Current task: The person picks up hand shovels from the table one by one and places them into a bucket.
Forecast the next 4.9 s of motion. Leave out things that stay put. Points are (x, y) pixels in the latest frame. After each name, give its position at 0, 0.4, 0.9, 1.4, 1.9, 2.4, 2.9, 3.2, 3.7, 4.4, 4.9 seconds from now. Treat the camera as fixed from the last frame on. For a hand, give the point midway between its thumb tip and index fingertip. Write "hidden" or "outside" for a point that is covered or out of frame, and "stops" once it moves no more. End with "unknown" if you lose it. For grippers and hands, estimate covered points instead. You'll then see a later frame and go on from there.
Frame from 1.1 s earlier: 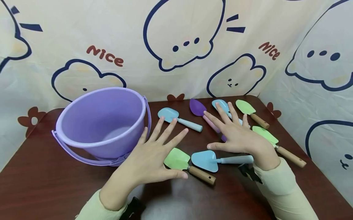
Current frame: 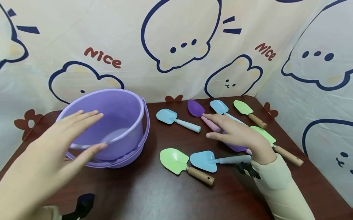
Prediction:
left hand: (103, 134) (90, 136) (91, 142) (93, 147) (92, 153) stops
right hand: (201, 125) (192, 118) (183, 118) (183, 126) (183, 126) (183, 128) (182, 128) (181, 127) (181, 125) stops

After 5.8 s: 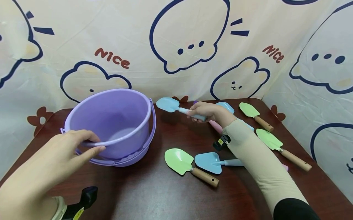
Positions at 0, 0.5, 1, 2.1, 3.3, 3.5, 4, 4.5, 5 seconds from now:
light blue hand shovel: (181, 110) (178, 106) (175, 99) (161, 90) (124, 94) (119, 99) (112, 106) (112, 113) (114, 117)
right hand: (184, 116) (181, 113) (178, 106) (168, 99) (137, 101) (133, 104) (122, 109) (118, 112) (114, 110)

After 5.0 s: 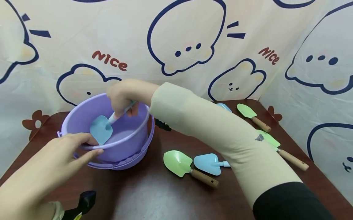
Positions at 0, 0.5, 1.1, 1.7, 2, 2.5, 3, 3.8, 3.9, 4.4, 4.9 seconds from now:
light blue hand shovel: (112, 119) (124, 118) (131, 125) (132, 122) stops
right hand: (112, 113) (118, 110) (123, 116) (125, 112) (126, 111) (129, 109) (136, 103) (181, 91) (184, 92) (199, 106) (205, 116)

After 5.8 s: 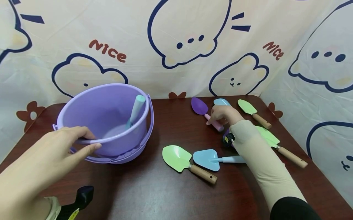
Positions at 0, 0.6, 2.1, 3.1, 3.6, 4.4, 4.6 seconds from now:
pointed purple shovel with pink handle: (206, 116) (207, 115) (204, 112) (199, 106) (193, 103) (179, 98) (177, 97)
right hand: (206, 122) (207, 122) (205, 118) (200, 113) (195, 110) (183, 107) (181, 105)

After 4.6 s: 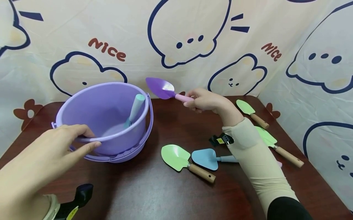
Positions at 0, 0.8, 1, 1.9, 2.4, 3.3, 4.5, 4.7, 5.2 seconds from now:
pointed purple shovel with pink handle: (177, 97) (168, 92) (164, 91) (140, 89) (129, 92) (112, 98) (113, 115) (114, 116) (122, 119)
right hand: (181, 105) (173, 101) (170, 99) (149, 97) (141, 98) (122, 96) (112, 113) (114, 114) (119, 118)

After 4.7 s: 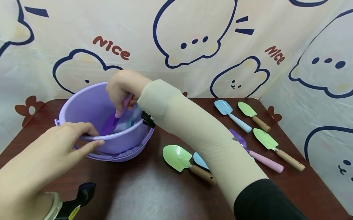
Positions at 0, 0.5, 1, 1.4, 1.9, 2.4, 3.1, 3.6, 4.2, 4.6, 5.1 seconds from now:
pointed purple shovel with pink handle: (117, 115) (125, 118) (126, 119) (129, 121) (132, 124) stops
right hand: (118, 113) (123, 117) (125, 112) (128, 112) (139, 97) (184, 91) (232, 94) (243, 104) (242, 113) (239, 118) (236, 123)

